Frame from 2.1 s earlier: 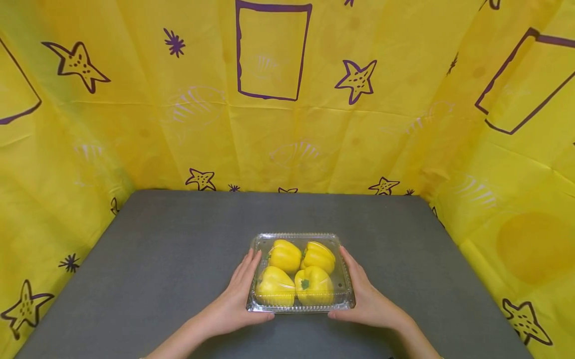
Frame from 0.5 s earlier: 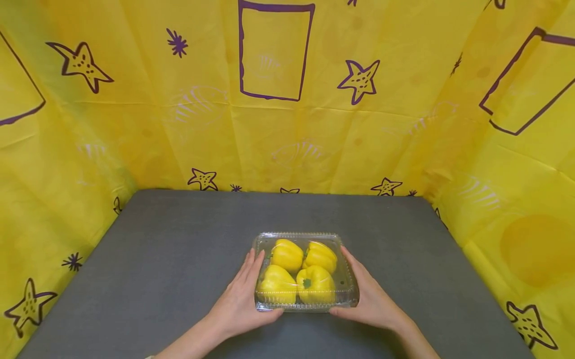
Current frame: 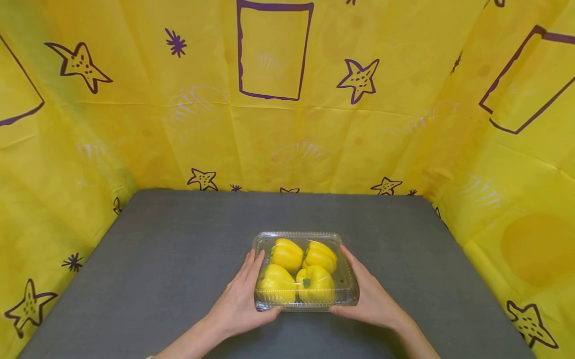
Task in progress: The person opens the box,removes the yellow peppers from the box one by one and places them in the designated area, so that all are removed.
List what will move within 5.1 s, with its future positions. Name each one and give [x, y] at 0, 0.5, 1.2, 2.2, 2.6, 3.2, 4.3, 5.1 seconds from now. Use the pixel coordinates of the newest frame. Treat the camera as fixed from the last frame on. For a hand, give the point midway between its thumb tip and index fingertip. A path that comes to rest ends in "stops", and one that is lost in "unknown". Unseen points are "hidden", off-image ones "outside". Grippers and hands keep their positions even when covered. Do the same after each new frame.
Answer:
left hand: [268, 281] [267, 283] [265, 284] [262, 285] [261, 287] stops

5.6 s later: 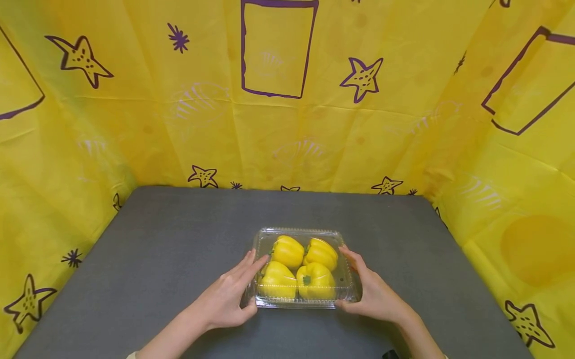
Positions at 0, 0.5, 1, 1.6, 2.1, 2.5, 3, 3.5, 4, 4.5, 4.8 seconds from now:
clear plastic clamshell box: [304, 268] [303, 267] [303, 267] [303, 266] [303, 265] [303, 264] [302, 264] [302, 261] [303, 254] [303, 250] [303, 247]
right hand: [335, 278] [335, 278] [337, 277] [338, 273] [339, 266] [340, 255] [342, 243] [344, 235] [343, 227] [342, 216] [341, 212]

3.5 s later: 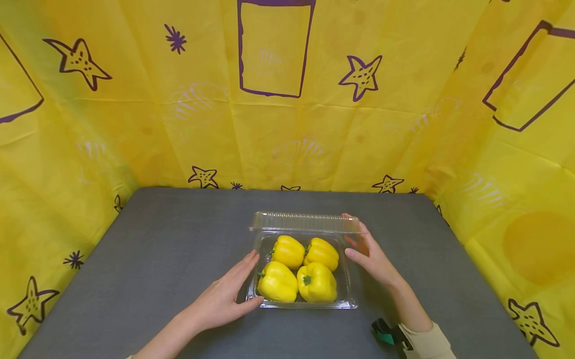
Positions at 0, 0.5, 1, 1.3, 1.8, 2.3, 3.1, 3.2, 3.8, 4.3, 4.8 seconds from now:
clear plastic clamshell box: [303, 260] [303, 254] [303, 250] [303, 246] [303, 244] [302, 244] [302, 248] stops
right hand: [344, 234] [344, 226] [342, 215] [341, 211] [340, 210] [337, 213] [335, 220] [335, 221] [336, 225] [343, 227] [342, 236]

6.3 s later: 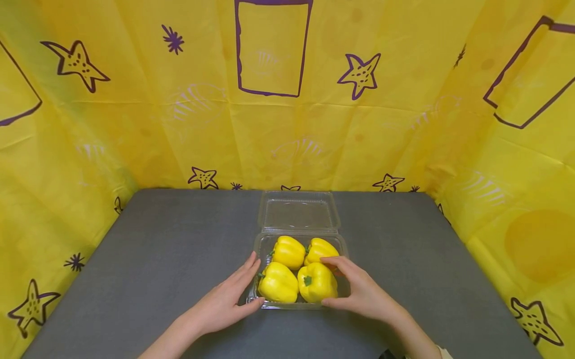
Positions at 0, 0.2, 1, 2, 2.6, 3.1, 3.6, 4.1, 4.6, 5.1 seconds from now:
yellow bell pepper: [317, 282] [317, 282] [317, 282] [317, 282] [317, 279] [320, 274] [328, 264] [336, 257] [339, 253] [347, 243]
right hand: [318, 284] [317, 285] [317, 286] [318, 283] [320, 280] [324, 275] [332, 263] [338, 255] [341, 250] [351, 238]

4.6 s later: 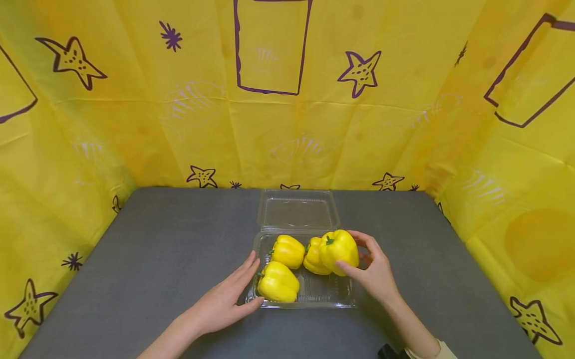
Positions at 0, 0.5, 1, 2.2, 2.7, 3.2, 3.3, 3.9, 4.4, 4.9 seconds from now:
yellow bell pepper: [339, 252] [347, 242] [355, 236] [359, 228] [357, 228] stops
right hand: [341, 249] [351, 238] [358, 230] [361, 221] [358, 220] stops

